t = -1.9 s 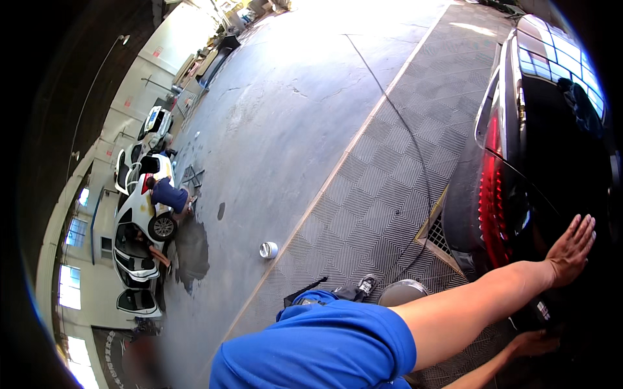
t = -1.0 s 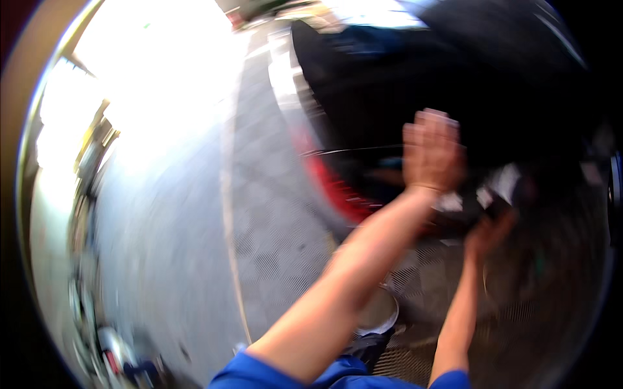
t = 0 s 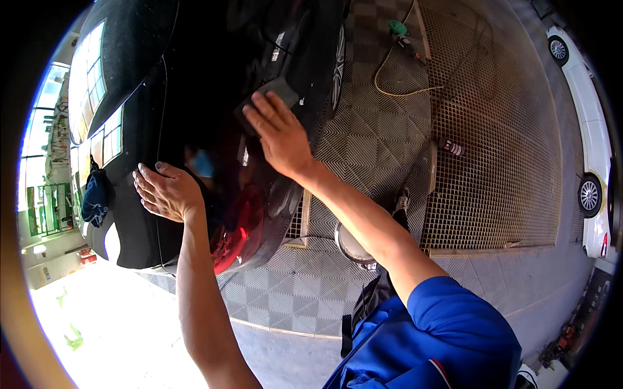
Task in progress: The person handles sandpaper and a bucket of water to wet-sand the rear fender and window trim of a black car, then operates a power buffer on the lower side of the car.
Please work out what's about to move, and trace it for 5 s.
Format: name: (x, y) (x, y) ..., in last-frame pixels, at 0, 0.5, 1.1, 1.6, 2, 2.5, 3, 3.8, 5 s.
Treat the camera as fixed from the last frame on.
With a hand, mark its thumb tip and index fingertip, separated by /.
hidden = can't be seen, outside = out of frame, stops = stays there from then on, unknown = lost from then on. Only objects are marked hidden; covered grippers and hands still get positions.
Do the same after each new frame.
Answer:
dark gray sandpaper with yellow edge: (268, 102) (265, 90) (274, 93) (267, 84) (272, 108) (271, 65) (265, 106) (257, 72) (262, 87)
right hand: (264, 131)/(253, 105) (255, 115)/(254, 87) (257, 120)/(255, 87) (254, 117)/(255, 85) (258, 124)/(257, 94) (254, 99)/(253, 70) (253, 126)/(251, 96) (247, 106)/(249, 75) (258, 102)/(258, 70)

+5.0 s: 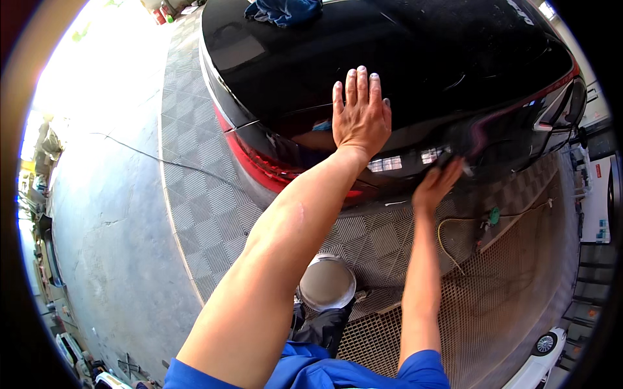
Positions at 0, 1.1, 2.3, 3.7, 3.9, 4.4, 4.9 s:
dark gray sandpaper with yellow edge: (452, 162) (464, 158) (336, 289) (443, 283) (457, 213) (459, 163) (456, 167)
left hand: (385, 101)/(376, 75) (376, 96)/(370, 72) (318, 203)/(320, 190) (338, 116)/(337, 96) (383, 76)/(370, 53) (400, 93)/(391, 70) (409, 104)/(401, 73)
right hand: (440, 164)/(462, 153) (443, 157)/(463, 152) (350, 280)/(342, 282) (445, 275)/(445, 277) (453, 211)/(459, 204) (435, 157)/(460, 153) (442, 171)/(464, 161)

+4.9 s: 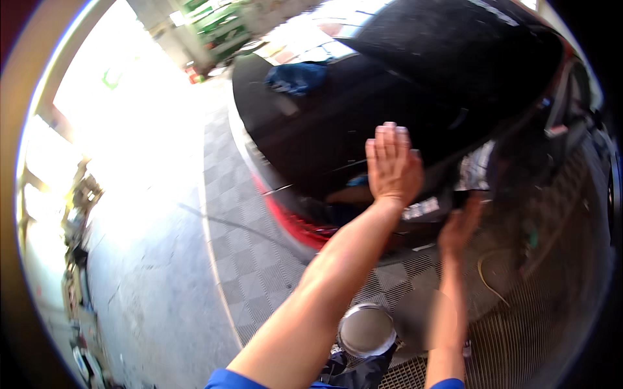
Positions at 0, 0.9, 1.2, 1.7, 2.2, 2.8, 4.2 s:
dark gray sandpaper with yellow edge: (471, 201) (465, 208) (472, 198) (479, 198) (464, 211) (472, 198) (460, 202)
left hand: (414, 154)/(401, 127) (412, 158)/(398, 133) (406, 154)/(393, 131) (409, 155)/(396, 132) (409, 154)/(397, 132) (402, 154)/(393, 132) (399, 147)/(387, 125)
right hand: (458, 208)/(479, 193) (456, 214)/(472, 197) (461, 205)/(473, 191) (466, 207)/(478, 191) (446, 215)/(465, 202) (455, 208)/(472, 193) (441, 208)/(459, 193)

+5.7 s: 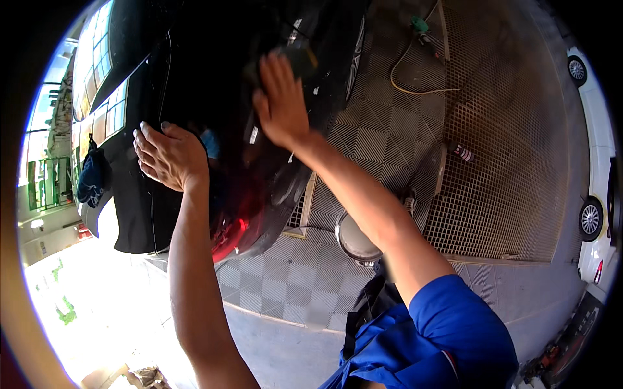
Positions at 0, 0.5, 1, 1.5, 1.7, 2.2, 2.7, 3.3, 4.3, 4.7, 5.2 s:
dark gray sandpaper with yellow edge: (285, 66) (286, 46) (275, 92) (287, 41) (283, 92) (283, 42) (279, 82) (275, 88) (281, 71) (293, 35) (276, 88)
right hand: (257, 94)/(263, 62) (269, 75)/(271, 43) (258, 122)/(263, 85) (273, 72)/(279, 39) (269, 120)/(271, 84) (266, 71)/(274, 36) (266, 105)/(265, 73) (257, 117)/(258, 83) (265, 101)/(264, 68) (269, 58)/(280, 26) (264, 114)/(269, 79)

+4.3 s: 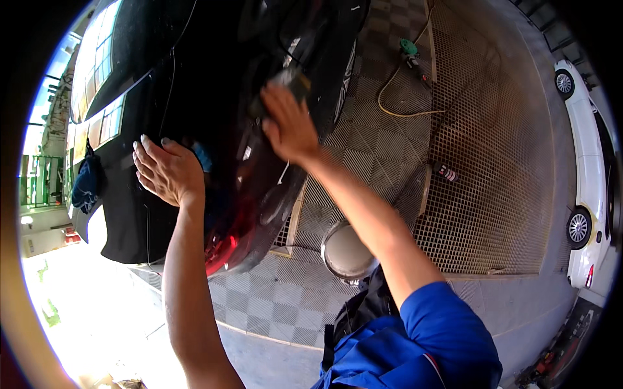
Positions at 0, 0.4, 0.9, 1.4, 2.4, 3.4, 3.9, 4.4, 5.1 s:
dark gray sandpaper with yellow edge: (283, 93) (297, 59) (278, 110) (296, 63) (286, 78) (282, 101) (295, 58) (281, 106) (342, 181)
left hand: (165, 138)/(142, 135) (169, 128)/(146, 122) (169, 134)/(147, 131) (174, 129)/(151, 124) (171, 128)/(149, 124) (169, 133)/(148, 128) (171, 131)/(149, 127) (167, 136)/(146, 131) unknown
right hand: (266, 120)/(268, 89) (273, 79)/(286, 49) (264, 133)/(271, 100) (278, 90)/(289, 60) (264, 104)/(275, 72) (263, 123)/(275, 89) (271, 87)/(285, 54) (263, 129)/(268, 96) (366, 164)/(342, 174)

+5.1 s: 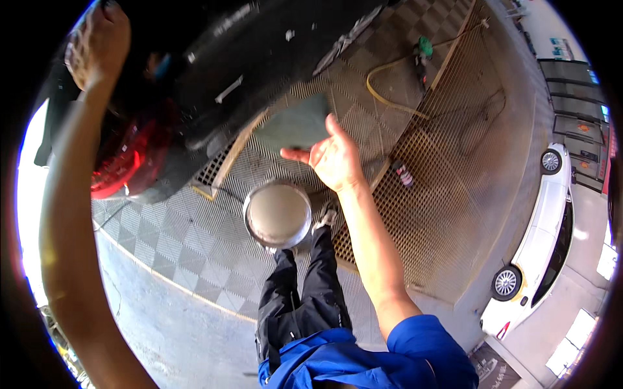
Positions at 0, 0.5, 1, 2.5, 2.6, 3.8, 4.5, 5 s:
dark gray sandpaper with yellow edge: (294, 124) (280, 210) (278, 212) hidden hidden hidden hidden hidden
right hand: (333, 114)/(297, 115) (277, 215)/(278, 206) (285, 210)/(279, 210) unknown

